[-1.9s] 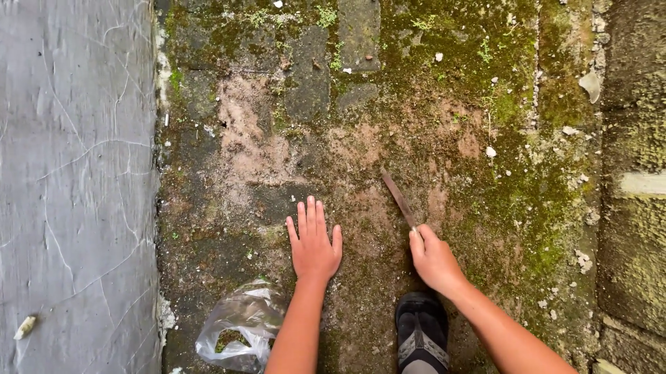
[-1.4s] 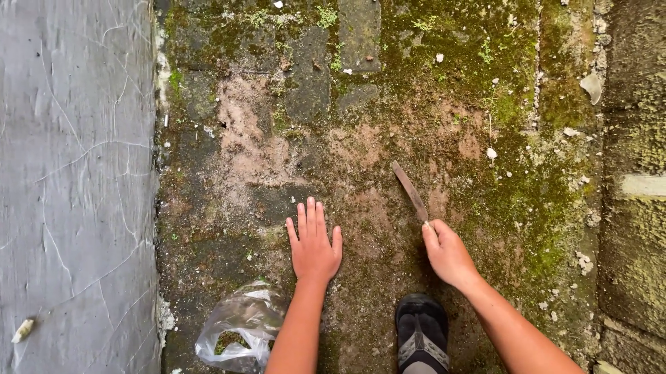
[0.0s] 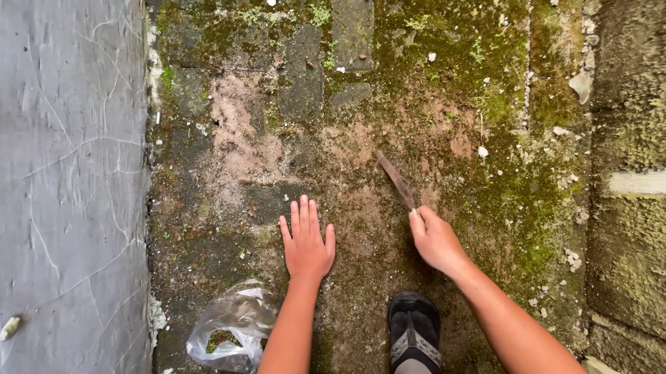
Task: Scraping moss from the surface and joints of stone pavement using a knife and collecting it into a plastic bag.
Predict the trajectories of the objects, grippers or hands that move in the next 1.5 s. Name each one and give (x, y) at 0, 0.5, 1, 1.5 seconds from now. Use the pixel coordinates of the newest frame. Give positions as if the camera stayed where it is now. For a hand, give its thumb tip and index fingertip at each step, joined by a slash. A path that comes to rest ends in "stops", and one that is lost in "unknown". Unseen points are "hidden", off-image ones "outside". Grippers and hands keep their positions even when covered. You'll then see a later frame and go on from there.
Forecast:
knife: (403, 190) (388, 189) (384, 192) (381, 171)
left hand: (331, 226)/(312, 203) (331, 226)/(312, 203) (330, 226)/(313, 202) (336, 235)/(327, 209)
right hand: (413, 219)/(410, 231) (398, 216)/(395, 229) (395, 222)/(391, 225) (389, 210)/(390, 187)

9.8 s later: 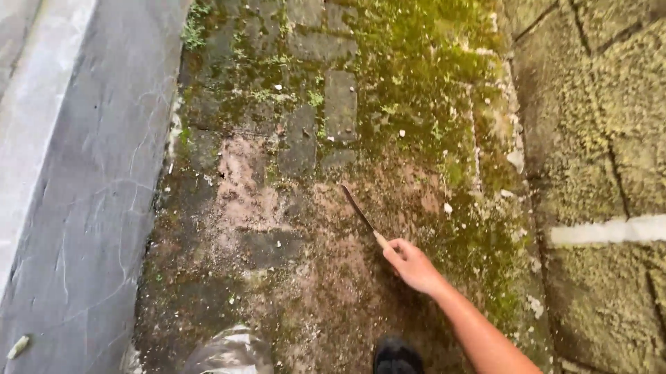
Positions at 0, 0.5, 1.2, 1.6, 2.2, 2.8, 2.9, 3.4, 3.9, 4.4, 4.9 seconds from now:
knife: (371, 228) (365, 230) (331, 225) (312, 205) (294, 199) (294, 193) (293, 192) (265, 160) (254, 163) (264, 144) (257, 140)
right hand: (387, 255)/(383, 252) (376, 257)/(375, 249) (350, 246)/(342, 230) (323, 226)/(316, 212) (304, 220)/(302, 208) (312, 220)/(303, 198) (313, 218)/(301, 196) (284, 188)/(274, 166) (272, 184)/(262, 166) (284, 169)/(273, 149) (274, 162)/(265, 144)

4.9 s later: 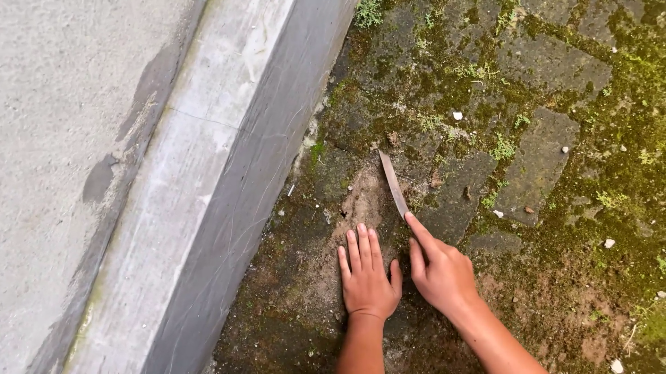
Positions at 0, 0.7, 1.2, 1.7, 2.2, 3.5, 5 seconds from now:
knife: (401, 203) (393, 176) (395, 168) (396, 176) (404, 178) (424, 197) (424, 205)
right hand: (413, 245)/(409, 213) (403, 217)/(401, 187) (403, 211)/(401, 182) (405, 220)/(403, 190) (413, 221)/(411, 190) (430, 242)/(431, 209) (432, 248)/(432, 215)

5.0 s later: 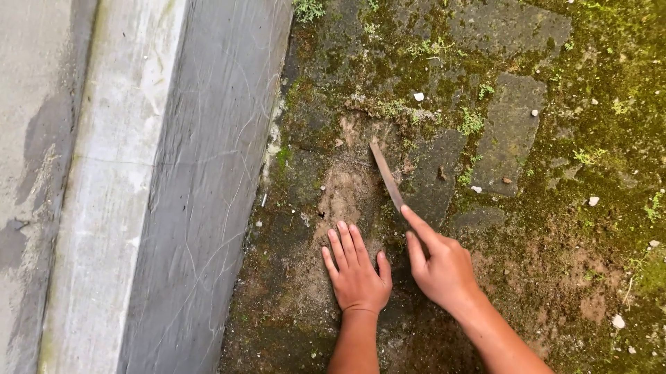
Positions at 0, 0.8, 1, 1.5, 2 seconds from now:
knife: (395, 194) (414, 176) (413, 204) (415, 208) (426, 184)
right hand: (409, 237)/(405, 204) (421, 223)/(419, 192) (422, 246)/(420, 213) (423, 253)/(424, 219) (428, 227)/(429, 198)

